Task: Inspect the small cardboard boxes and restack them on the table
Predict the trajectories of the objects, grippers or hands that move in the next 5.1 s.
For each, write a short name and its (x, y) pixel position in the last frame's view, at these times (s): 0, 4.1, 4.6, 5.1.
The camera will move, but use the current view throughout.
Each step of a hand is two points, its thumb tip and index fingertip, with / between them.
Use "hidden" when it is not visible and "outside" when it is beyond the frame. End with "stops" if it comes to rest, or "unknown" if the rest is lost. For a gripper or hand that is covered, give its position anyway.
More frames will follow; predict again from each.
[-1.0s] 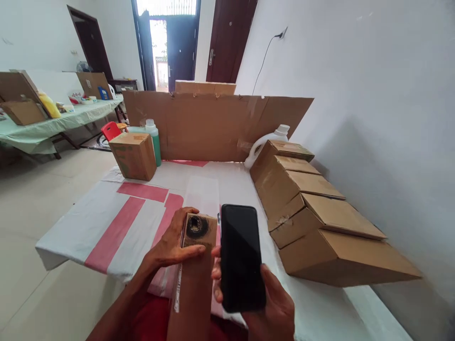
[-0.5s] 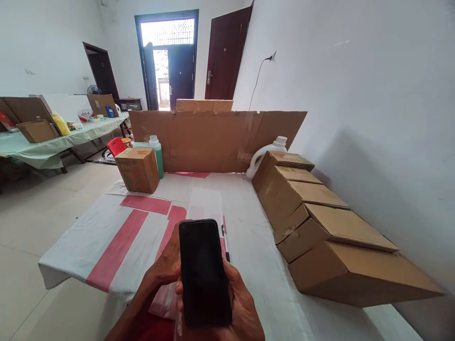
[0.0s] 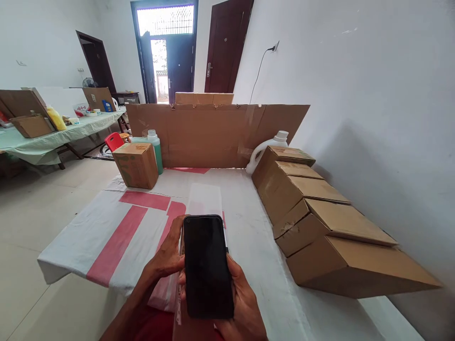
narrow cardboard box with white label: (191, 326) hidden (362, 297) (362, 297)
cardboard box with green print: (136, 165) (166, 185) (178, 214) (184, 213)
black smartphone: (207, 266) (240, 239) stops
left hand: (201, 252)/(195, 222) (169, 229)/(154, 214) (189, 252)/(186, 220) (171, 230)/(167, 206)
right hand: (221, 251)/(189, 257) (179, 204)/(180, 194) (200, 231)/(196, 230) (211, 233)/(204, 226)

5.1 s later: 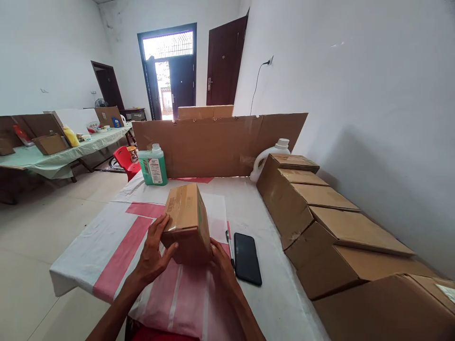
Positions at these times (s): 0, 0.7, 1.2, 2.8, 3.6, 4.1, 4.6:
cardboard box with green print: (186, 223) (178, 225) (182, 228) (194, 293) (187, 291) (194, 299) (199, 296)
pen: (230, 246) (230, 246) (230, 246) hidden (211, 255) (264, 221) (229, 233)
left hand: (174, 240)/(170, 216) (157, 214)/(155, 203) (164, 233)/(161, 221) (175, 256)/(177, 231) (182, 268)/(180, 234) (175, 266)/(174, 234) (176, 261)/(174, 231)
right hand: (214, 243)/(208, 236) (201, 234)/(208, 211) (202, 235)/(200, 221) unknown

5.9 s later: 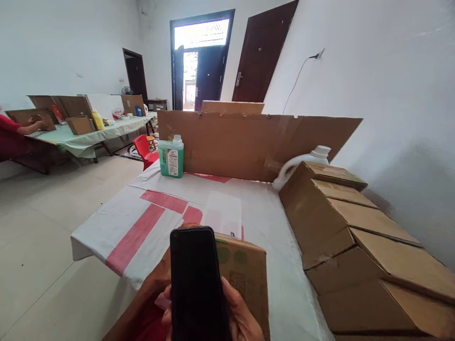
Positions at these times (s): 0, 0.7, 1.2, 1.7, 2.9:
cardboard box with green print: hidden hidden (192, 284) (203, 278) (181, 224)
black smartphone: (198, 284) (185, 277) (233, 262) (265, 266) (266, 266)
right hand: (216, 271)/(181, 289) (203, 265)/(183, 271) (259, 250)/(223, 251) (270, 255)/(269, 267) (214, 247)/(214, 226)

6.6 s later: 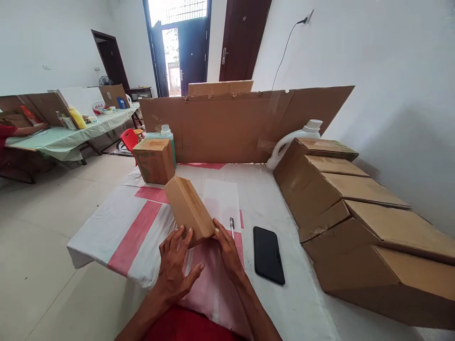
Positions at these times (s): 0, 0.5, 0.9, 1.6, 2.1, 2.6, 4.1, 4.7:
narrow cardboard box with white label: (190, 210) (201, 209) (197, 208) (209, 266) (210, 279) (205, 285) (203, 278) hidden
black smartphone: (268, 255) (268, 255) (268, 255) (268, 255) (268, 255) (268, 255) (265, 251) (221, 250)
pen: (232, 228) (232, 228) (232, 228) (232, 228) (232, 231) (248, 244) (233, 236) (233, 236)
left hand: (197, 261)/(190, 230) (196, 227)/(201, 208) (185, 204)/(182, 190) (197, 226)/(199, 211) (212, 253)/(207, 220) (210, 252)/(205, 220) (201, 242)/(197, 218) unknown
right hand: (216, 228)/(212, 219) (222, 230)/(219, 219) (207, 236)/(221, 207) (212, 229)/(211, 219) (231, 239)/(236, 244) (233, 234)/(229, 235) (257, 251)/(272, 254) (240, 238)/(209, 237)

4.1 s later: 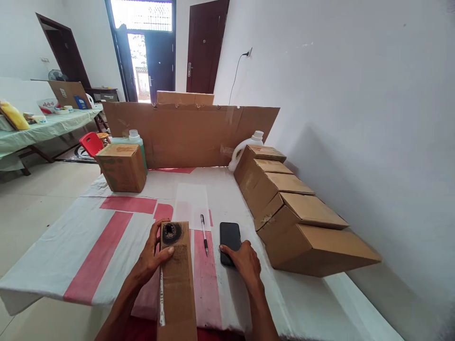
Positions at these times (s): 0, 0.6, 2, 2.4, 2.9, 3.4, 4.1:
narrow cardboard box with white label: (176, 281) hidden (169, 313) (167, 288) (163, 275) (155, 287) (116, 196)
black smartphone: (230, 243) (189, 249) (190, 256) (224, 243) (233, 246) stops
right hand: (224, 244)/(235, 245) (206, 234)/(179, 239) (209, 244)/(180, 245) (230, 231)/(230, 243) (239, 240)/(238, 243) unknown

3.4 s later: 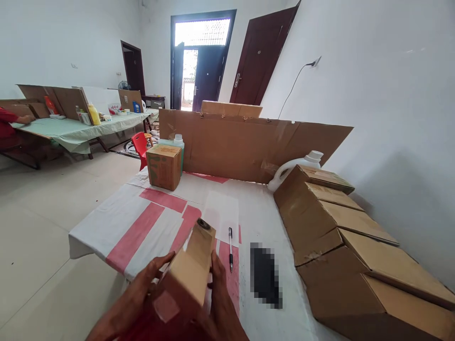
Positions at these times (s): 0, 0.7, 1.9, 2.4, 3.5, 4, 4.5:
narrow cardboard box with white label: (186, 275) (159, 187) (163, 171) stops
flat plain cardboard box: (377, 307) (377, 307) (377, 307) (397, 323) (179, 215) (201, 218) (209, 233)
left hand: (157, 265)/(174, 254) (158, 199)/(155, 192) (209, 215)/(190, 193) outside/(318, 281) unknown

